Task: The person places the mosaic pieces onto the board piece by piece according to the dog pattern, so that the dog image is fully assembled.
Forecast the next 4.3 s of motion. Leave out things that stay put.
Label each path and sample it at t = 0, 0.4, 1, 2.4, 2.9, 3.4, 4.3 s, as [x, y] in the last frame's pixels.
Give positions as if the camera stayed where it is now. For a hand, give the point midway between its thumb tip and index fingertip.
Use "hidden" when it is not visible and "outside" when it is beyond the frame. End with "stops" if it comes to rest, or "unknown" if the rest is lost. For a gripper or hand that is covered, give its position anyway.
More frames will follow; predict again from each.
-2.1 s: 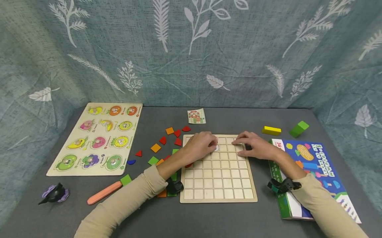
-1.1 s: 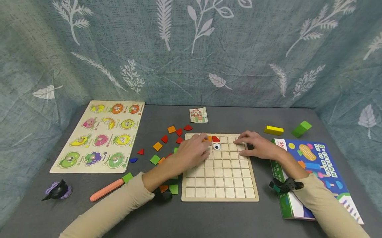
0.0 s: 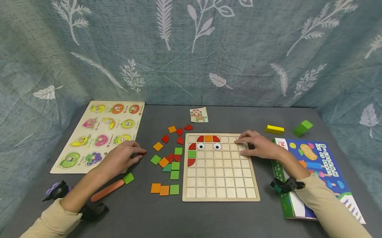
red triangle tile: [142, 153] [142, 154] hidden hidden [208, 148] stops
left hand: [138, 155] [139, 154] [194, 149] [200, 150] [185, 160] [144, 182] [149, 186]

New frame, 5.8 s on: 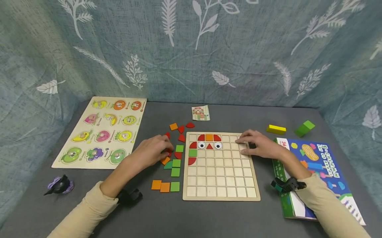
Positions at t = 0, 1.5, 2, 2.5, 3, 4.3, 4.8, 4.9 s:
red quarter-circle tile: [171, 154] [219, 154] stops
red quarter-circle tile: [167, 135] [167, 135] [167, 135] [167, 136] [167, 136] [220, 160] stops
left hand: [164, 154] [213, 154] [212, 156] [172, 129] [163, 137] [210, 164] [198, 163] [190, 159]

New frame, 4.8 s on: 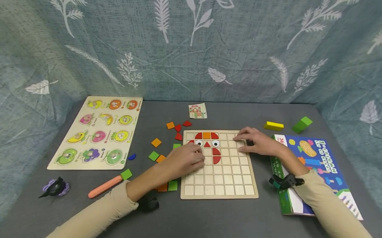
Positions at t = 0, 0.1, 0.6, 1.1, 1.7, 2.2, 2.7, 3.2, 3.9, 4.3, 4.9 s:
red quarter-circle tile: [179, 137] [179, 137] [179, 137] [179, 137] [174, 141] [174, 141] [189, 142] [200, 151] stops
left hand: [195, 161] [188, 158] [162, 151] [173, 139] [168, 142] [168, 142] [183, 142] [195, 150] [193, 151] [180, 126] [183, 126]

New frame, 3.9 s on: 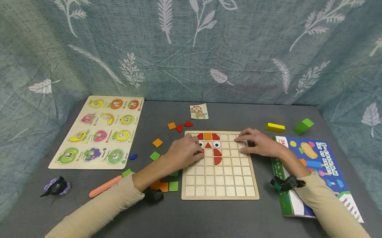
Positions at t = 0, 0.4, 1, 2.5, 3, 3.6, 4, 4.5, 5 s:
red quarter-circle tile: [189, 124] [189, 124] [191, 124] [202, 162] stops
orange square tile: [172, 126] [172, 126] [172, 126] [172, 126] [172, 126] [172, 126] [172, 126] [171, 126] [206, 160]
left hand: [195, 152] [181, 127] [184, 127] [195, 161] [195, 159] [167, 128] [167, 127] [168, 128] [200, 161]

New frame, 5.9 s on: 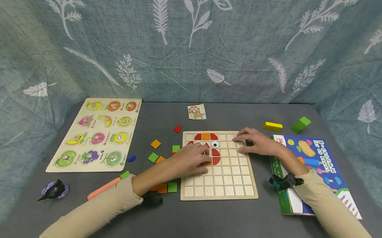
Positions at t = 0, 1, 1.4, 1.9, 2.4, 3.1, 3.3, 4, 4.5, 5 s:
green square tile: [153, 157] [153, 157] [154, 159] [166, 157] [208, 171] stops
left hand: [201, 165] [147, 162] [148, 161] [161, 160] [200, 173] [199, 173] [184, 173] [159, 176] [163, 176] [164, 177]

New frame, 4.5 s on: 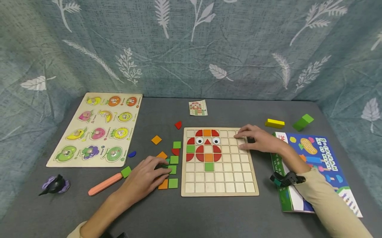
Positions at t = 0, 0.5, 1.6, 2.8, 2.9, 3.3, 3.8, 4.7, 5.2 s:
green square tile: [173, 169] [173, 170] [210, 177] stops
green square tile: [173, 183] [173, 183] [173, 183] [173, 183] [173, 183] [173, 183] [173, 184] [208, 189] [211, 187]
left hand: [164, 172] [165, 174] [200, 177] [163, 184] [164, 185] [166, 187] [165, 186] [199, 190] [204, 189]

